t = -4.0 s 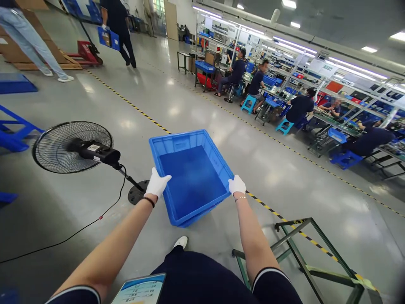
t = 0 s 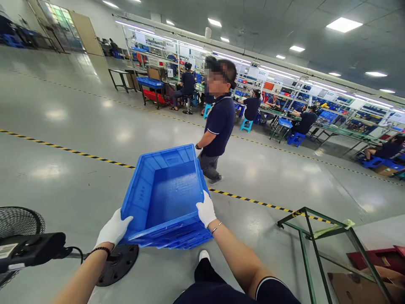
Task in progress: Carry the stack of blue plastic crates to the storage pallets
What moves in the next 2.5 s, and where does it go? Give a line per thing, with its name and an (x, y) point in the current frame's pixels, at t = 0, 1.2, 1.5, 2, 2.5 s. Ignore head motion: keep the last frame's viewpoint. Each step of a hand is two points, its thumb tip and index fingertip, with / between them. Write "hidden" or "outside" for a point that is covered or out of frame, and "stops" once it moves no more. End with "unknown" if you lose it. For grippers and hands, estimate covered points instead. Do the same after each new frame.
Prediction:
stack of blue plastic crates: (168, 198) (168, 179) (180, 170) (220, 154) (237, 129)
left hand: (130, 214)/(122, 210) (133, 196)/(127, 196) (150, 185)/(145, 185) (212, 173)/(206, 173) (241, 145)/(235, 147)
right hand: (199, 204)/(199, 189) (193, 180)/(195, 170) (201, 169)/(201, 161) (239, 148)/(233, 145) (252, 125)/(247, 126)

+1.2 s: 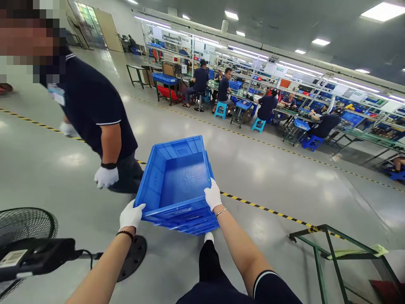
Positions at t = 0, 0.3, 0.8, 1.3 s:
stack of blue plastic crates: (180, 186) (192, 175) (235, 159) (253, 132)
left hand: (144, 202)/(138, 200) (161, 189)/(156, 188) (225, 179)/(218, 179) (257, 149)/(250, 151)
right hand: (207, 189)/(209, 177) (215, 176)/(215, 167) (255, 154)/(249, 149) (269, 128)/(263, 128)

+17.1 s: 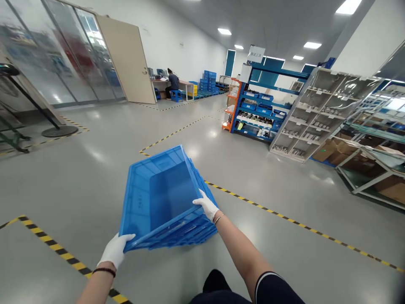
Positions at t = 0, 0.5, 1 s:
stack of blue plastic crates: (166, 201) (171, 157) (180, 134)

